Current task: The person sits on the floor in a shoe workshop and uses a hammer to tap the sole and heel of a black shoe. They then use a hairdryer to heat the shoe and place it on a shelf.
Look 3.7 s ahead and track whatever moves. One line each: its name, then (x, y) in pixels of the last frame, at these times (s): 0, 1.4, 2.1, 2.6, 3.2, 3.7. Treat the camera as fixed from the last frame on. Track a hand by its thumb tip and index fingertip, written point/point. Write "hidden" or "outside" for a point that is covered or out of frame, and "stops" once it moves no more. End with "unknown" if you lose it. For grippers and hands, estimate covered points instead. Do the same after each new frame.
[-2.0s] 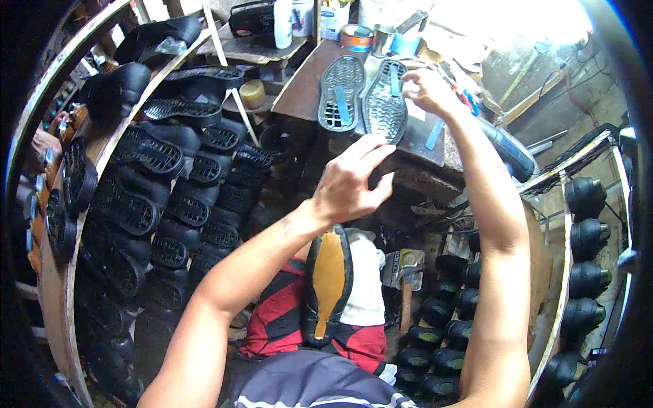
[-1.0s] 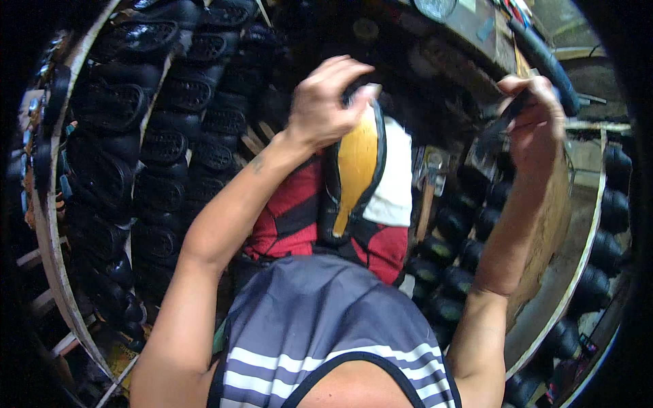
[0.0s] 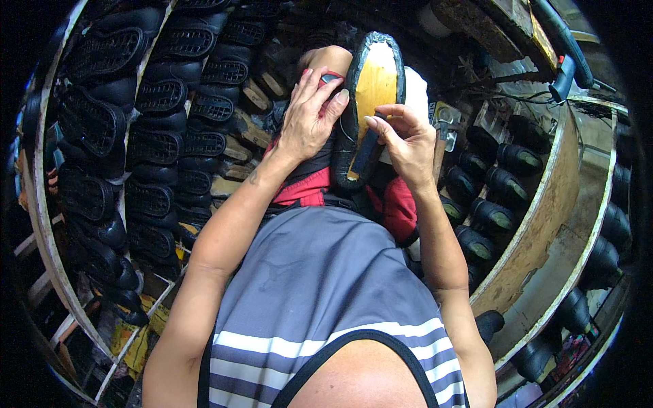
black shoe with tan underside: (370, 110) (409, 89) hidden hidden hidden hidden
left hand: (347, 102)/(337, 79) (402, 142)/(396, 41) unknown
right hand: (369, 122)/(374, 111) (438, 134)/(439, 125) (468, 168)/(469, 160) (465, 191)/(473, 178) (494, 397)/(482, 405) outside

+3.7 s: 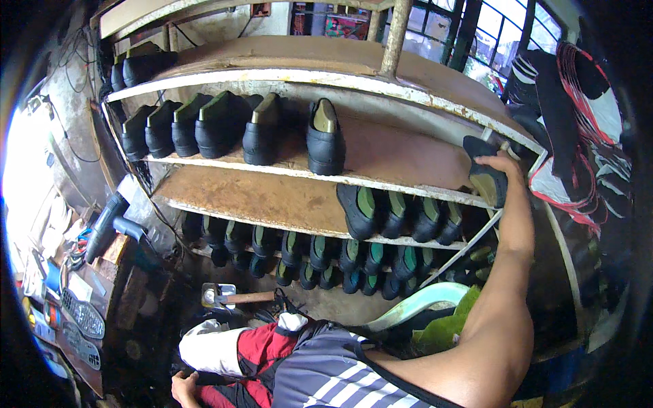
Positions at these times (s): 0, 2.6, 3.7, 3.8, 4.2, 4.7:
black shoe with tan underside: (486, 171) (218, 375) (216, 374) (217, 374) (222, 371) (210, 378)
blue-gray metal shank strip: hidden hidden (233, 378) (234, 377) (235, 377) (213, 383)
left hand: (197, 376)/(180, 374) (209, 391)/(203, 379) (201, 400)/(201, 374) (200, 400)/(201, 374) (234, 376)/(200, 377) (219, 383)/(188, 389)
right hand: (477, 161)/(499, 152) (67, 319)/(69, 317) (207, 379)/(203, 378) (208, 379)/(205, 377) (212, 377)/(205, 376) (202, 351)/(186, 333)

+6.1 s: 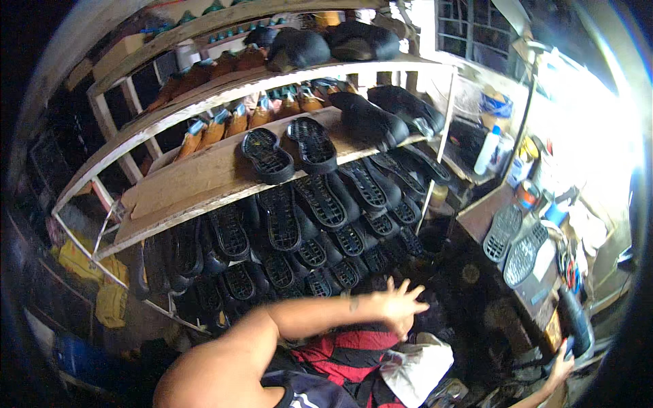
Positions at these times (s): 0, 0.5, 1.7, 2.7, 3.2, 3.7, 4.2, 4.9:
dark hairdryer-style heat gun: (575, 321) (579, 311) hidden (561, 212) (559, 232) (556, 249) (554, 222) (555, 240)
left hand: (401, 343)/(430, 307) (409, 325)/(407, 310) (407, 320)/(403, 308) (408, 319)/(404, 308) (426, 323)/(429, 310) outside (407, 323)/(407, 307) (408, 322)/(408, 308)
right hand: (564, 342)/(570, 349) (570, 324)/(576, 338) unknown

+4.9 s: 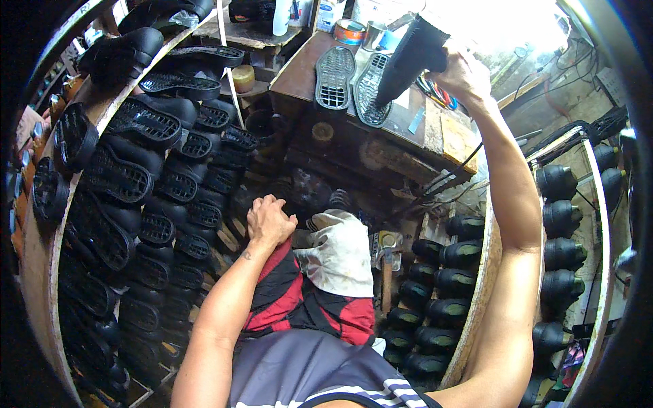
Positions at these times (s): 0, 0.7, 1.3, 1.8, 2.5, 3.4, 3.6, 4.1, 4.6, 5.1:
dark hairdryer-style heat gun: (412, 59) (402, 32) (407, 29) (407, 31) hidden (402, 43) (410, 47) (409, 61) (399, 63) (398, 39)
right hand: (427, 73)/(445, 53) (412, 45)/(431, 30) (419, 42)/(437, 32) (421, 42)/(438, 33) unknown

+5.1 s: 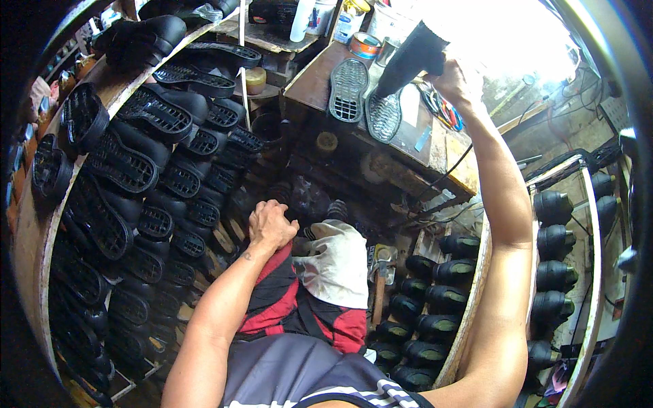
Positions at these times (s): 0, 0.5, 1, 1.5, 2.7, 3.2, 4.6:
dark hairdryer-style heat gun: (413, 58) (427, 50) (428, 52) (428, 54) (426, 62) (425, 88) (432, 54)
right hand: (422, 75)/(439, 55) (433, 64)/(456, 56) (435, 63)/(460, 57) (437, 65)/(462, 59) (438, 75)/(459, 65) (439, 103)/(458, 83) (441, 70)/(463, 62)

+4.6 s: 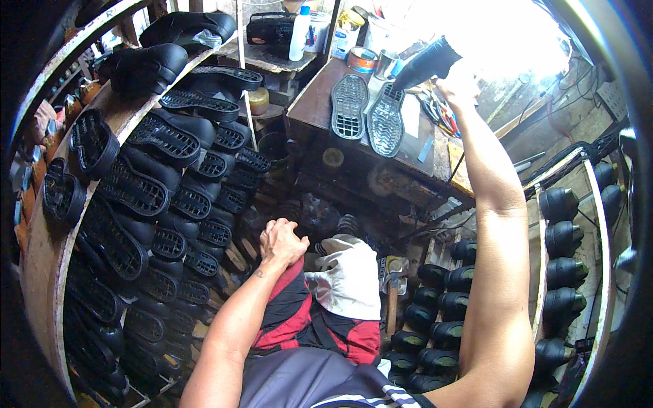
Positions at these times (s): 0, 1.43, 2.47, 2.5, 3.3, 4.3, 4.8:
dark hairdryer-style heat gun: (428, 63) (375, 67) (383, 81) (383, 82) (370, 54) (381, 49) (389, 58)
right hand: (438, 78)/(459, 68) (388, 84)/(401, 64) (396, 103)/(409, 67) (397, 103)/(410, 66) (379, 67)/(392, 54) (389, 62)/(408, 50) (397, 73)/(413, 58)

